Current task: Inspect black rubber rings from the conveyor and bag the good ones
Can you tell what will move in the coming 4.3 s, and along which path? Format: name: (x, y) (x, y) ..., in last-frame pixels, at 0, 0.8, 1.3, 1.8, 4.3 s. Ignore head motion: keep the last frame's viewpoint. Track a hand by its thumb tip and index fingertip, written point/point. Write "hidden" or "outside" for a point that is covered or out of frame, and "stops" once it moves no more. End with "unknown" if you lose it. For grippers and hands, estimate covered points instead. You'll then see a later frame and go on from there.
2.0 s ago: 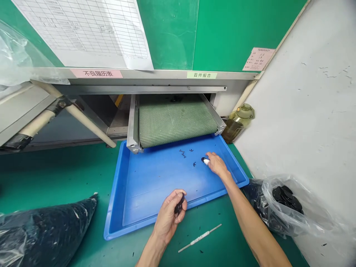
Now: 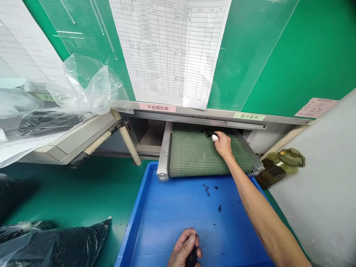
stack of black rubber rings: (192, 256) outside (189, 251) (188, 249) (202, 253)
black rubber ring: (215, 134) (201, 245) hidden hidden hidden
black rubber ring: (209, 135) (209, 135) (208, 135) (206, 177) hidden
left hand: (196, 233)/(195, 232) (208, 250)/(207, 257) (193, 233)/(193, 229) (188, 226)/(194, 225) (203, 247)/(202, 251)
right hand: (217, 140)/(213, 134) (210, 244)/(203, 250) (212, 142)/(206, 135) (212, 178)/(202, 174) (210, 252)/(199, 248)

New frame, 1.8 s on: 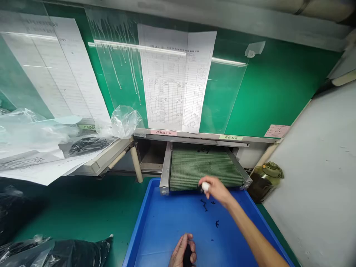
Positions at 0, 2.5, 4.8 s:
stack of black rubber rings: (187, 255) (200, 257) hidden
left hand: (187, 232)/(192, 235) (199, 247)/(200, 256) outside
right hand: (207, 189)/(198, 186) (206, 256)/(197, 254) unknown

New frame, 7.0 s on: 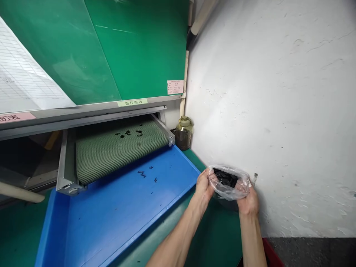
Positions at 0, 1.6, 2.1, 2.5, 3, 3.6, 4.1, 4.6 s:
thin metal tool with white grip: (180, 243) (180, 243) (180, 243) (175, 252) (161, 231) (160, 211) (163, 216) (160, 207)
small black rubber cap: hidden (136, 135) (123, 247) outside outside (100, 239) (105, 237) (109, 235)
left hand: (212, 165)/(209, 172) (87, 266)/(101, 258) (113, 250)/(119, 245) outside outside/(103, 261) (95, 240)/(104, 234) (100, 237)/(109, 231) (104, 234)/(113, 230)
right hand: (246, 176)/(246, 182) (138, 135)/(138, 134) (131, 247)/(121, 250) (172, 259)/outside (129, 253)/(116, 253) (125, 228)/(106, 236) (130, 226)/(115, 234) (129, 223)/(118, 234)

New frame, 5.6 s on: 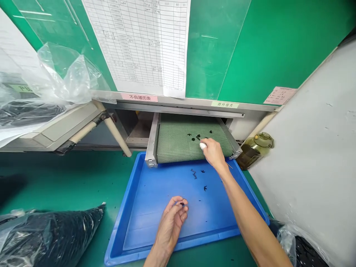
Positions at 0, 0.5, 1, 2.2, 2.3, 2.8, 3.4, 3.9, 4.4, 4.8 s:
thin metal tool with white grip: (216, 154) (205, 175) (214, 203) (210, 143) (212, 144) (215, 167) (222, 217) (224, 222) (224, 219) (208, 228)
small black rubber cap: (182, 205) (174, 192) hidden hidden hidden hidden hidden hidden hidden hidden
small black rubber cap: (198, 137) (179, 167) (180, 197) (178, 199) (175, 198) hidden hidden hidden hidden hidden
small black rubber cap: (193, 139) (193, 139) (193, 139) (199, 138) (199, 138) (179, 197) (181, 211) (181, 210) (183, 209) (183, 203)
left hand: (183, 203)/(181, 200) (169, 182)/(178, 186) (179, 192)/(183, 200) (178, 193)/(180, 191) (176, 190)/(179, 189) (180, 193)/(182, 195) (180, 204)/(186, 201) (181, 205)/(183, 204) (182, 204)/(185, 203) (184, 200)/(184, 199)
right hand: (206, 147)/(200, 142) (188, 168)/(178, 168) (197, 200)/(187, 198) (205, 139)/(199, 136) (206, 141)/(199, 139) (193, 200)/(177, 193) (207, 216)/(190, 206) (204, 219)/(191, 210) (198, 213)/(188, 204) (192, 210)/(184, 202)

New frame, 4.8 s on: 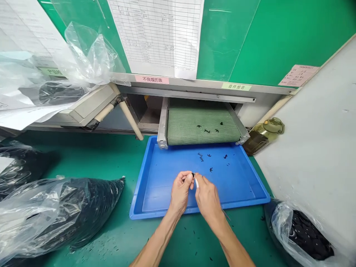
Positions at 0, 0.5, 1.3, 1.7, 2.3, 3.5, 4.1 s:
thin metal tool with white grip: (214, 198) (236, 133) (229, 174) (222, 212) (235, 237) (230, 228) (223, 237)
small black rubber cap: (221, 123) (221, 123) (196, 183) (189, 202) (182, 223) (192, 212) (194, 208)
left hand: (193, 174)/(193, 175) (186, 176)/(186, 173) (196, 183)/(202, 181) (189, 199)/(193, 196) (182, 217)/(187, 211) (192, 209)/(192, 202) (194, 207)/(192, 200)
right hand: (200, 183)/(193, 177) (229, 129)/(225, 125) (208, 187)/(197, 180) (213, 209)/(202, 199) (215, 228)/(199, 215) (209, 220)/(198, 214) (203, 215)/(196, 208)

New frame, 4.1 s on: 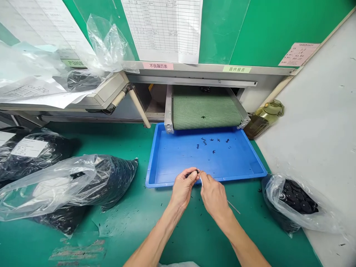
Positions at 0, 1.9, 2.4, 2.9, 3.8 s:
thin metal tool with white grip: (221, 196) hidden hidden hidden (110, 171)
large clear bag of black rubber parts: (86, 182) (86, 182) (107, 179) (114, 175) (120, 174)
left hand: (197, 172)/(195, 170) (45, 189)/(53, 180) outside outside (38, 204)/(25, 217)

